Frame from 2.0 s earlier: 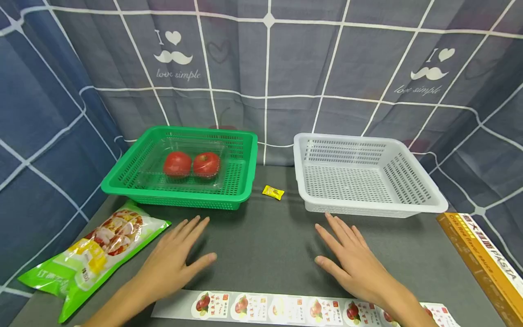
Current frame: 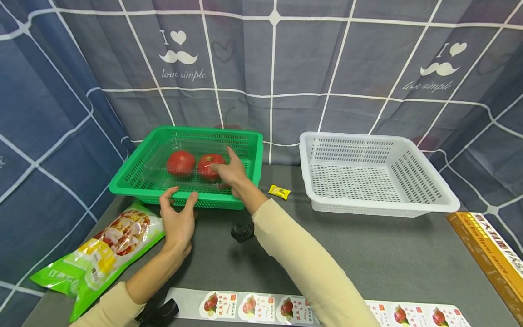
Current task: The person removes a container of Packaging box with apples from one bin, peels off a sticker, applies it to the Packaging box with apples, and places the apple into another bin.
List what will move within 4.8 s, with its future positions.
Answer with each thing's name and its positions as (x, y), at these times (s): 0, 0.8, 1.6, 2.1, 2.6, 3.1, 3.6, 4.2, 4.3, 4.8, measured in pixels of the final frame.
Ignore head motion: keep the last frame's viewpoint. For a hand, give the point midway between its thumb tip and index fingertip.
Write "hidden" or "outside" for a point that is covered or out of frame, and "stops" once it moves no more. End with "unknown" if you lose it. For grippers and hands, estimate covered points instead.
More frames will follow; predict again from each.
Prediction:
clear plastic box with two apples: (190, 165) (191, 164) (205, 150) (242, 171) (282, 218) (295, 242) (296, 252) (293, 243) stops
left hand: (182, 190) (182, 190) (181, 189) (179, 190) (179, 190) (179, 190) (180, 190) (179, 190) (178, 190) (194, 218)
right hand: (215, 155) (213, 156) (242, 145) (294, 167) (339, 212) (352, 239) (348, 248) (336, 242) (335, 240) (336, 235)

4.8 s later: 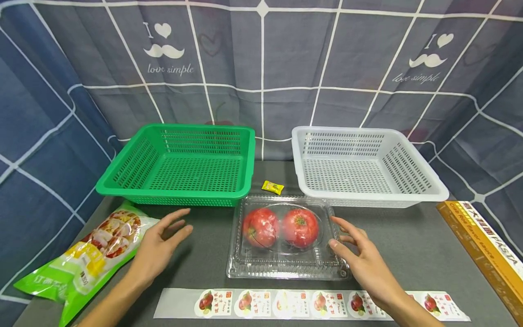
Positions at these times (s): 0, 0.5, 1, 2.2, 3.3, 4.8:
white apple label sticker: (213, 302) (213, 302) (213, 302) (209, 300) (208, 304) (209, 318)
left hand: (185, 217) (197, 278) (189, 301) (183, 308) (181, 305) (177, 306)
right hand: (330, 229) (311, 250) (251, 279) (189, 302) (200, 303) (203, 321)

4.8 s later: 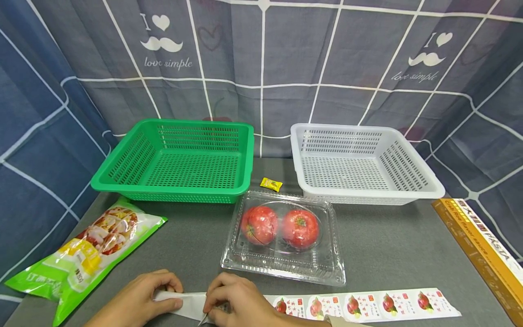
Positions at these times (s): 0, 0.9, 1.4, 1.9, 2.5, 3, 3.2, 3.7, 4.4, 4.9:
white apple label sticker: (208, 315) (227, 292) (263, 249) (280, 230) stops
left hand: (176, 303) (178, 303) (181, 300) (193, 287) (224, 242) (235, 239) stops
right hand: (203, 318) (228, 290) (266, 243) (285, 222) (285, 218) (283, 220) (282, 221) (279, 221) (273, 240) (270, 229)

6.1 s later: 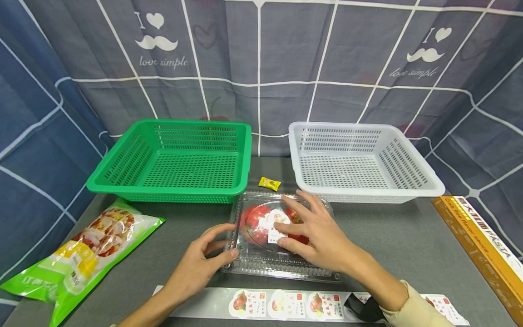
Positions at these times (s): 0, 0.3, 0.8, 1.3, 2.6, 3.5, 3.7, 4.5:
left hand: (235, 241) (235, 241) (235, 240) (235, 240) (235, 239) (235, 236) (233, 231) (235, 227)
right hand: (275, 237) (281, 244) (279, 249) (273, 247) (281, 238) (325, 198) (348, 194) (390, 181)

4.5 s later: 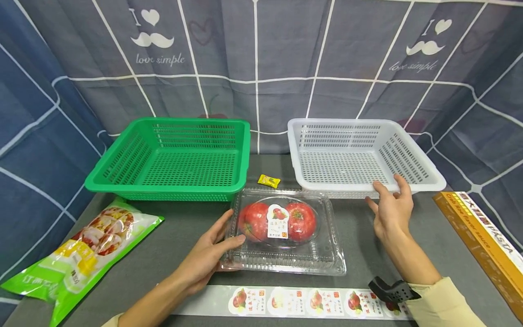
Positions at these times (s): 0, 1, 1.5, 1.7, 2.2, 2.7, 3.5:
clear plastic box with two apples: (283, 231) (290, 242) (309, 214) (321, 192) (351, 145) (351, 145) hidden
white apple label sticker: (278, 222) (279, 232) (294, 203) (309, 181) (340, 133) (346, 135) hidden
left hand: (234, 225) (230, 239) (242, 213) (255, 190) (295, 144) (316, 141) unknown

